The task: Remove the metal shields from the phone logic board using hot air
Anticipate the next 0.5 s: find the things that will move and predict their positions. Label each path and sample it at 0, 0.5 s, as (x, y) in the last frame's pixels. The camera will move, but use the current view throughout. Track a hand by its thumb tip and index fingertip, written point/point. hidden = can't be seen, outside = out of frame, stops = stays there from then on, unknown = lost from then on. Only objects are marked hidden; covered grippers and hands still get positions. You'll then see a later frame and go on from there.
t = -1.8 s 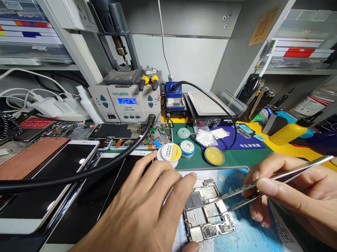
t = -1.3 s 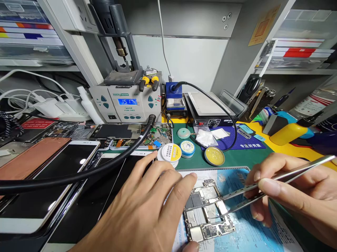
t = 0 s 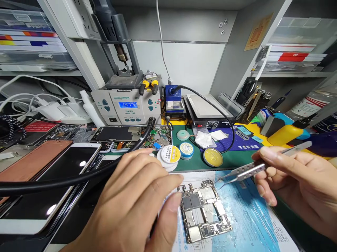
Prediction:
metal tweezers: (261, 165) (311, 171)
left hand: (164, 194)/(180, 193) (159, 173)/(166, 173)
right hand: (256, 152)/(257, 175) (286, 157)/(280, 183)

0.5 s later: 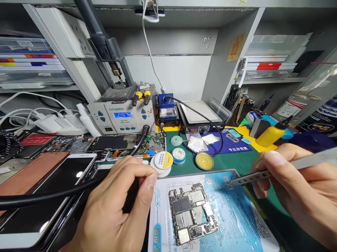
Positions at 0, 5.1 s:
metal tweezers: (279, 169) (248, 180)
left hand: (149, 179)/(155, 179) (172, 197)/(181, 185)
right hand: (259, 158)/(258, 181) (239, 183)/(234, 179)

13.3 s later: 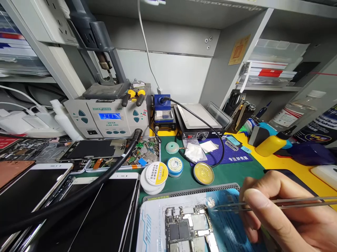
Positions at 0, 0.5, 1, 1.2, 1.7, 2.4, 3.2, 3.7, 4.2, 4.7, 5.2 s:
metal tweezers: hidden outside (321, 216) (331, 224) (332, 201) (328, 198) (323, 251) (208, 67) (174, 67) hidden hidden
soldering iron: (163, 101) (163, 101) (163, 101) (163, 101) (163, 101) (163, 101) (163, 101) (163, 101) (169, 92) (187, 105) (155, 141)

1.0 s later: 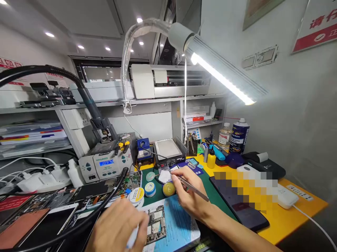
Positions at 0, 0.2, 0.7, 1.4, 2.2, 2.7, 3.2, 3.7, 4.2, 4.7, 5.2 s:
metal tweezers: (191, 186) (192, 188) (197, 180) (192, 179) (180, 195) (149, 136) (141, 132) (159, 148) (146, 169) (166, 174) (169, 169)
soldering iron: (144, 146) (144, 146) (144, 146) (144, 146) (144, 146) (144, 146) (145, 139) (146, 151) (135, 172) (125, 166) (111, 168)
left hand: (141, 214)/(145, 223) (132, 180)/(125, 195) (119, 185)/(121, 183) (127, 198)/(129, 199) (118, 191)/(119, 193) (118, 183)/(114, 184) (119, 185)/(116, 186) (115, 183)/(110, 175) (120, 187)/(116, 186) (114, 179)/(107, 189) (99, 173)/(105, 179)
right hand: (173, 177)/(171, 177) (173, 176)/(173, 175) (176, 171)/(176, 172) (172, 176)/(174, 181) (158, 189)/(158, 187) (142, 145)/(147, 143) (140, 138)/(144, 134) (141, 153)/(159, 161) (135, 167)/(134, 159) (162, 179)/(170, 179) (164, 179)/(168, 177)

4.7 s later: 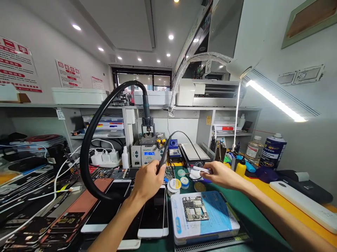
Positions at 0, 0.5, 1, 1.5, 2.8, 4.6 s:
metal tweezers: (203, 170) (202, 168) (200, 172) (205, 168) (200, 194) (183, 163)
soldering iron: (163, 158) (156, 157) (149, 159) (152, 163) (145, 162) (151, 158)
round yellow flux tin: (200, 186) (200, 186) (199, 186) (205, 179) hidden (209, 193)
left hand: (166, 165)/(160, 171) (161, 157)/(161, 163) (164, 162)/(162, 164) (168, 167)/(167, 169) (159, 162)/(159, 165) (157, 160)/(156, 165)
right hand: (200, 173)/(206, 175) (198, 175)/(200, 175) (198, 182)/(201, 181) (204, 183)/(208, 180) (197, 214)/(193, 189) (183, 173)/(184, 170)

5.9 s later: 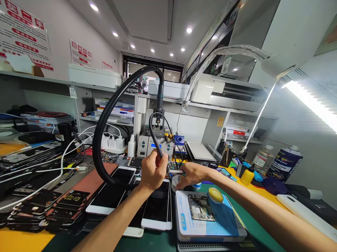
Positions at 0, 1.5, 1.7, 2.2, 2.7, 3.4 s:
metal tweezers: (178, 172) (186, 170) (177, 174) (179, 174) (179, 175) (227, 158)
soldering iron: (159, 150) (158, 149) (157, 148) (158, 148) (158, 148) (167, 154)
left hand: (168, 153)/(165, 158) (167, 152)/(164, 158) (167, 152)/(164, 157) (167, 152)/(164, 158) (168, 153)/(164, 158) (172, 153)/(172, 158)
right hand: (178, 185)/(181, 182) (184, 180)/(187, 178) (177, 182)/(180, 179) (184, 182)/(187, 178) (184, 183)/(186, 179) (222, 155)/(220, 168)

